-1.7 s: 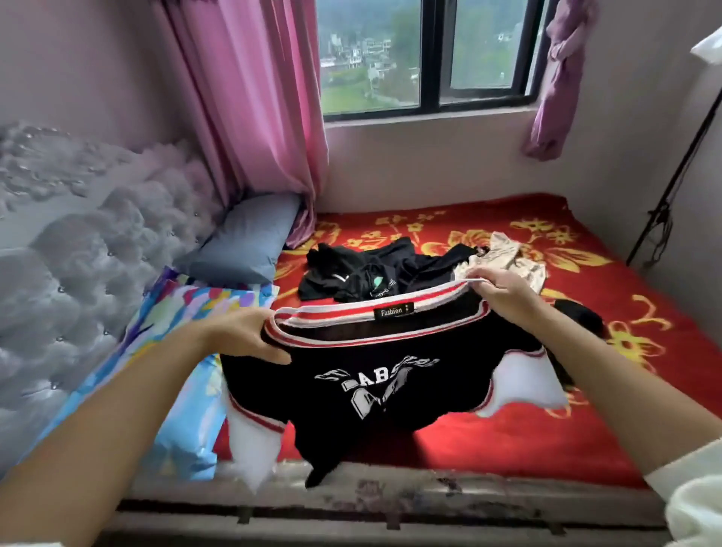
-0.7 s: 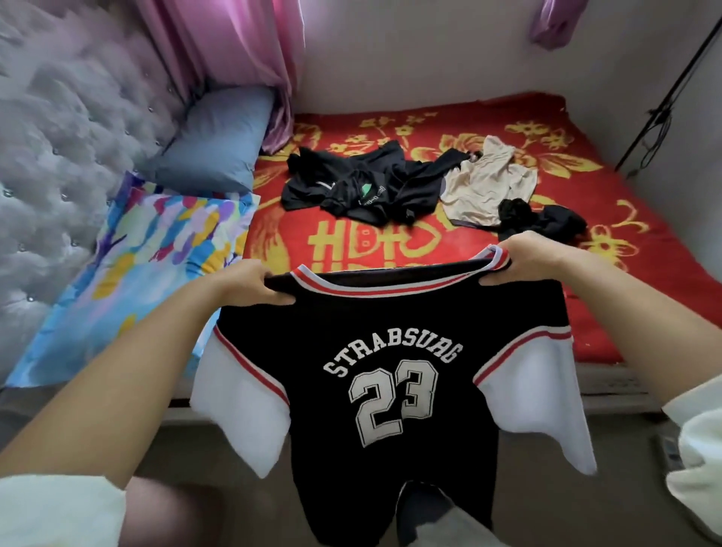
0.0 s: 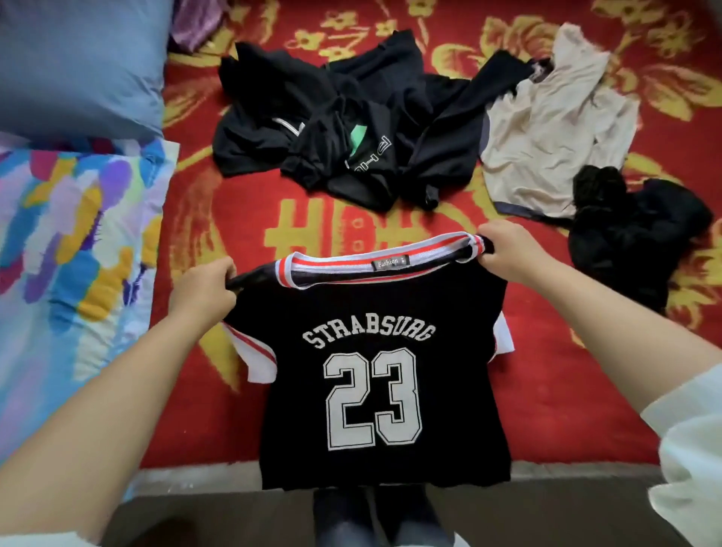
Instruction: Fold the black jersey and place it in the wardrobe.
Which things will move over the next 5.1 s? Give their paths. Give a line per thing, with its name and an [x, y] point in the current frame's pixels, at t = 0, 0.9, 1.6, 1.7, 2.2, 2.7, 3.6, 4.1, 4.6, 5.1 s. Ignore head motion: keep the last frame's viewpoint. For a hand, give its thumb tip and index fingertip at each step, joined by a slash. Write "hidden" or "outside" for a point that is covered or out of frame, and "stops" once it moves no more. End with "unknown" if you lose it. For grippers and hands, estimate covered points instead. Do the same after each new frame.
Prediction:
black jersey with white sleeves and number 23: [378, 372] [360, 329] [362, 334] [357, 331] [328, 327] [334, 331] [345, 332] [334, 327] [322, 326] [325, 326]
left hand: [212, 294]/[222, 287] [273, 240]/[265, 242] [232, 308]/[230, 320] [248, 317]/[247, 334] [175, 309]/[170, 304] [186, 326]/[182, 312] [262, 335]/[251, 324] [255, 346]/[257, 336] [246, 355]/[258, 333] [268, 344]/[272, 324]
right hand: [484, 255]/[488, 252] [427, 224]/[442, 220] [322, 279]/[327, 272] [303, 281]/[305, 275] [295, 285]/[294, 267] [295, 286]/[292, 266] [293, 260]/[315, 253] [327, 277]/[332, 273] [250, 251]/[245, 235] [309, 263]/[318, 250]

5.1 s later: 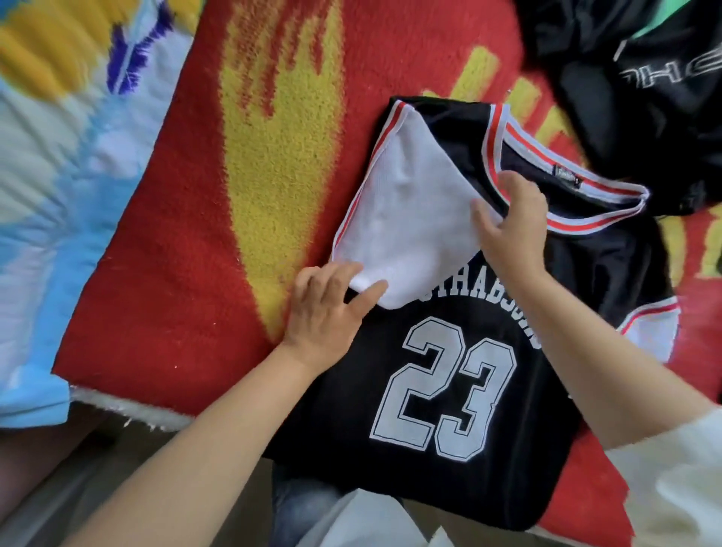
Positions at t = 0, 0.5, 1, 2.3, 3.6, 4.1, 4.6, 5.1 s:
black jersey with white sleeves and number 23: [463, 327] [467, 325] [467, 335] [544, 372] [550, 359] [557, 358] [506, 330] [482, 331]
left hand: [351, 298]/[379, 278] [383, 317]/[383, 309] [440, 346]/[452, 338] [516, 355]/[516, 348] [670, 256]/[658, 255] [636, 283]/[648, 252] [547, 328]/[544, 288] [537, 328]/[528, 276]
right hand: [477, 199]/[494, 180] [484, 228]/[486, 234] [646, 398]/[639, 402] outside/[721, 376] [605, 403]/[611, 361] [596, 390]/[615, 366] [620, 292]/[631, 252] [604, 282]/[631, 247]

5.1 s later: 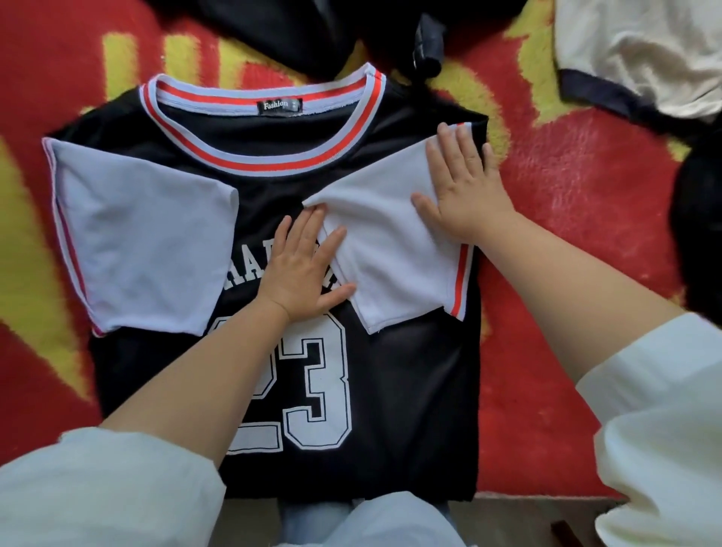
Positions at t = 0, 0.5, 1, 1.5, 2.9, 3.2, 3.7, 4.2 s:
black jersey with white sleeves and number 23: [282, 310] [296, 314] [289, 346] [288, 388] outside [258, 490] [268, 389] [282, 348]
left hand: [353, 279]/[337, 224] [305, 399]/[283, 361] [186, 512]/[114, 490] [212, 539]/[205, 512] outside [14, 474]/outside [18, 318]/outside [19, 214]/[60, 230]
right hand: [416, 191]/[433, 133] [438, 357]/[441, 305] [430, 499]/[483, 469] [417, 544]/[414, 542] outside [555, 450]/[560, 460] [506, 255]/[514, 258] [498, 205]/[493, 203]

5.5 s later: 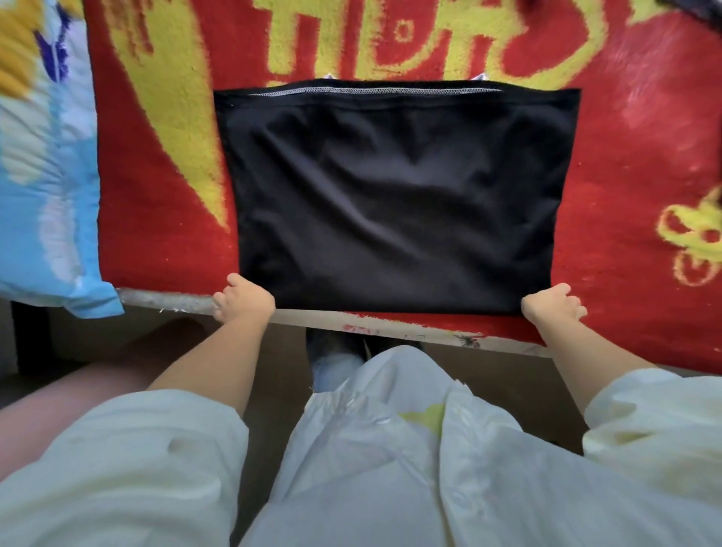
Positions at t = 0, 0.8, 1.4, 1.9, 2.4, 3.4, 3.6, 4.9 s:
black jersey with white sleeves and number 23: [395, 197] [437, 189] [472, 217] [380, 190] [322, 191] [319, 188] [313, 210] [314, 194]
left hand: [249, 299]/[231, 283] [510, 195]/[545, 173] [547, 124]/[546, 131] [384, 109]/[409, 106] [231, 134]/[276, 120] [253, 252]/[271, 243] [230, 267]/[261, 259] [251, 174]/[250, 163]
right hand: [537, 304]/[564, 296] [519, 276]/[525, 267] [534, 301]/[522, 289] [404, 295]/[396, 288] [246, 307]/[262, 295] [392, 262]/[371, 257] [387, 270]/[350, 265] [388, 179]/[386, 186]

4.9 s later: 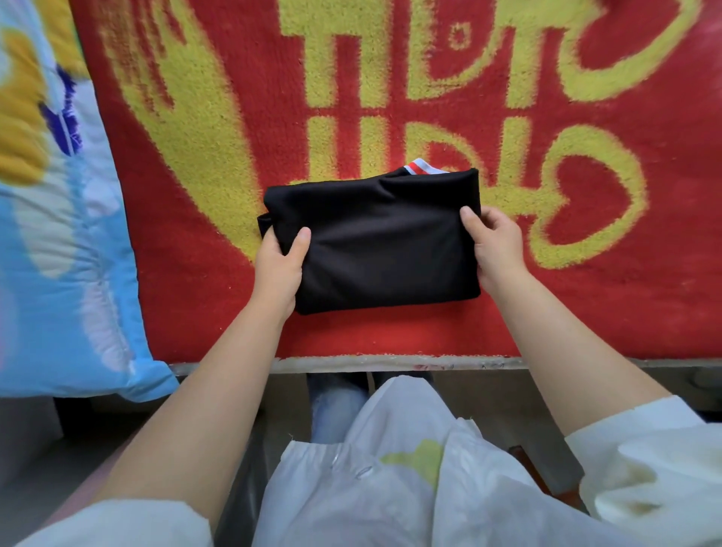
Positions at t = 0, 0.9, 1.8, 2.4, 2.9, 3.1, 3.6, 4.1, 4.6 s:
black jersey with white sleeves and number 23: [378, 239] [382, 281] outside outside outside outside outside outside outside
left hand: [305, 228]/[300, 213] [326, 299]/[320, 279] outside unknown
right hand: [460, 210]/[462, 220] [436, 284]/[439, 274] outside outside outside outside outside outside outside

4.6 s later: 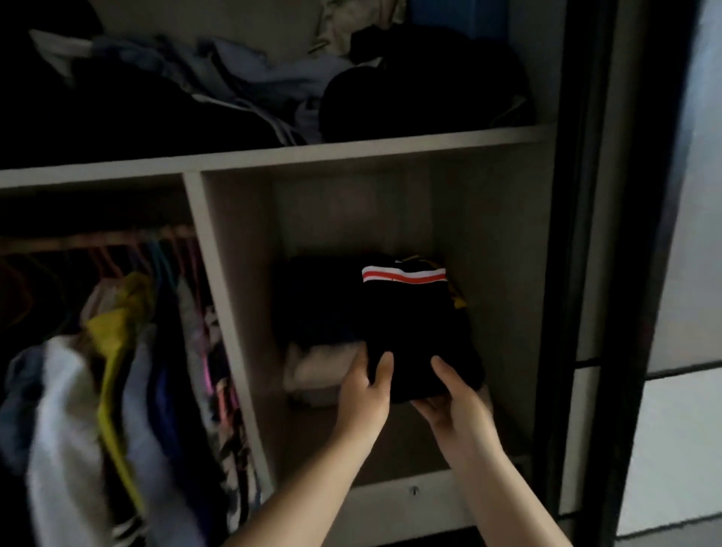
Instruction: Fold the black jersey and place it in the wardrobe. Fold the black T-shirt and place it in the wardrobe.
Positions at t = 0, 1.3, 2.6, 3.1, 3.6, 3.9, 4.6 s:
black jersey with white sleeves and number 23: [412, 329] [390, 287] hidden hidden hidden hidden hidden
left hand: [390, 349]/[384, 325] [368, 294]/[358, 282] outside unknown
right hand: [427, 364]/[443, 350] [407, 283]/[406, 276] unknown

